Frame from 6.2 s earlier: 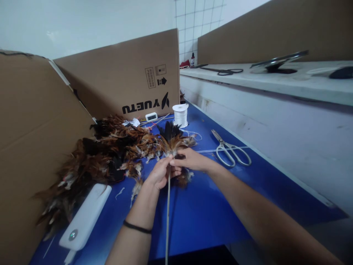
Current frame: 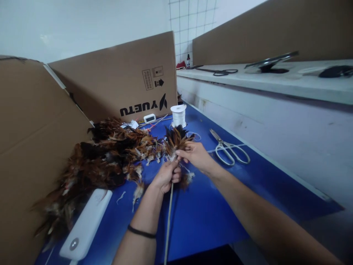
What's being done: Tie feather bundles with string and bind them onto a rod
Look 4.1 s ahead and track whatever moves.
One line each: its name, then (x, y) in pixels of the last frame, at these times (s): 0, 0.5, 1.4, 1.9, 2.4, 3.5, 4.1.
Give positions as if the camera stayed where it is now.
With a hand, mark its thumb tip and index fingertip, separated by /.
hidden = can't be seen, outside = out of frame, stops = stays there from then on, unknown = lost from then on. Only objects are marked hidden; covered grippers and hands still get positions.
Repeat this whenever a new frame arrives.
small brown feather bundle: (179, 146) (176, 149) (175, 151) (173, 152) hidden hidden hidden
left hand: (180, 159)/(181, 163) (186, 163)/(179, 168) (184, 163)/(178, 167) (183, 161)/(178, 167) (182, 159)/(177, 166) (172, 154)/(181, 163) (182, 161)/(180, 167)
right hand: (175, 152)/(178, 152) (177, 156)/(178, 154) (178, 157)/(182, 160) (181, 152)/(181, 153) (168, 158)/(174, 165) (174, 151)/(167, 157) (172, 153)/(166, 160)

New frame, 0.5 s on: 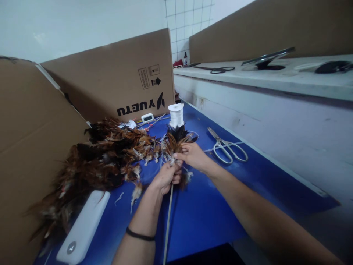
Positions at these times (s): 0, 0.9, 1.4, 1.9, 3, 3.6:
left hand: (184, 163)/(176, 167) (182, 163)/(176, 167) (181, 160)/(175, 167) (180, 159)/(175, 166) (170, 154)/(179, 163) (180, 161)/(177, 167)
right hand: (175, 155)/(175, 153) (175, 157)/(180, 160) (179, 151)/(178, 152) (166, 158)/(172, 165) (171, 150)/(164, 157) (170, 153)/(163, 160)

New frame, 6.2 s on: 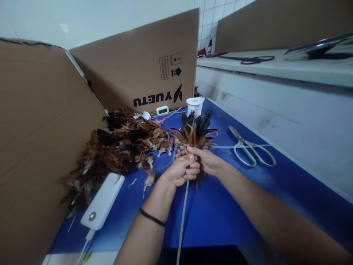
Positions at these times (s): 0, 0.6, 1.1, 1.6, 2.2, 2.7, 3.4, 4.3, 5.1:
small brown feather bundle: hidden hidden hidden (148, 128) (204, 152) (190, 143) (192, 144) (187, 147) (192, 143)
left hand: (197, 155)/(194, 160) (194, 152)/(195, 159) (192, 155)/(189, 158) (193, 162)/(188, 162) (191, 153)/(187, 159) (194, 153)/(190, 159) (201, 157)/(193, 162) (202, 158)/(195, 163) (200, 156)/(196, 164)
right hand: (187, 149)/(180, 155) (187, 147)/(179, 154) (188, 146)/(193, 151) (143, 136)/(149, 138) (210, 152)/(204, 153) (217, 175)/(216, 176) (204, 148)/(196, 152) (191, 152)/(192, 155) (194, 156)/(200, 159)

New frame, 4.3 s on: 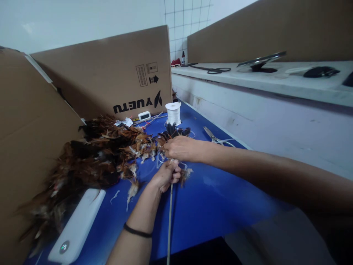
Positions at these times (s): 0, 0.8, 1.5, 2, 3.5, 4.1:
rod with bound feathers: (172, 140) (171, 148) (174, 147) (175, 146) (176, 145) (173, 147)
left hand: (182, 160)/(176, 166) (180, 158)/(177, 167) (184, 163)/(180, 167) (174, 155)/(180, 161) (177, 158)/(179, 162) (177, 157)/(175, 163)
right hand: (171, 156)/(172, 158) (174, 159)/(180, 161) (172, 157)/(174, 156) (173, 157)/(176, 156) (177, 157)/(178, 157) (180, 153)/(180, 155)

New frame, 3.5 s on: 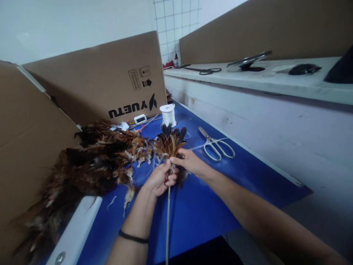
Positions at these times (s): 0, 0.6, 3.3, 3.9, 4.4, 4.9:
rod with bound feathers: (170, 148) (167, 150) (204, 167) (175, 152) (150, 145) (153, 143)
white binding string: (195, 148) (195, 148) (177, 145) (198, 143) (188, 147) hidden
left hand: (172, 160)/(174, 165) (171, 159)/(169, 166) (199, 180)/(198, 189) (178, 162)/(173, 171) (155, 154)/(155, 160) (153, 156)/(158, 160)
right hand: (171, 159)/(172, 159) (174, 155)/(174, 158) (180, 133)/(178, 131) (204, 128)/(204, 129) (208, 146)/(209, 151) unknown

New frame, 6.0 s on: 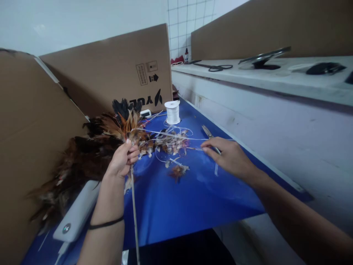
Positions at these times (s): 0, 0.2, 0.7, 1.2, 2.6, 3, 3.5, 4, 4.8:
rod with bound feathers: (126, 134) (121, 136) (116, 139) (117, 141) (152, 145) (155, 144) (156, 141) (157, 140) (159, 146)
small brown feather bundle: hidden hidden (147, 136) (146, 129) (153, 143) (152, 143) (152, 143) (153, 143) hidden
left hand: (133, 140)/(133, 145) (128, 143)/(128, 148) (122, 146)/(124, 151) (124, 147)/(127, 150) (156, 154)/(153, 162) (160, 156)/(156, 163) (161, 158)/(158, 163) (161, 158)/(160, 164) (159, 156)/(156, 164)
right hand: (205, 149)/(199, 147) (188, 168)/(179, 166) (151, 139)/(148, 138) (153, 131)/(153, 132) (166, 148)/(156, 148) (159, 152)/(156, 155) (159, 153)/(160, 156) (159, 156)/(162, 158) (176, 141)/(169, 139)

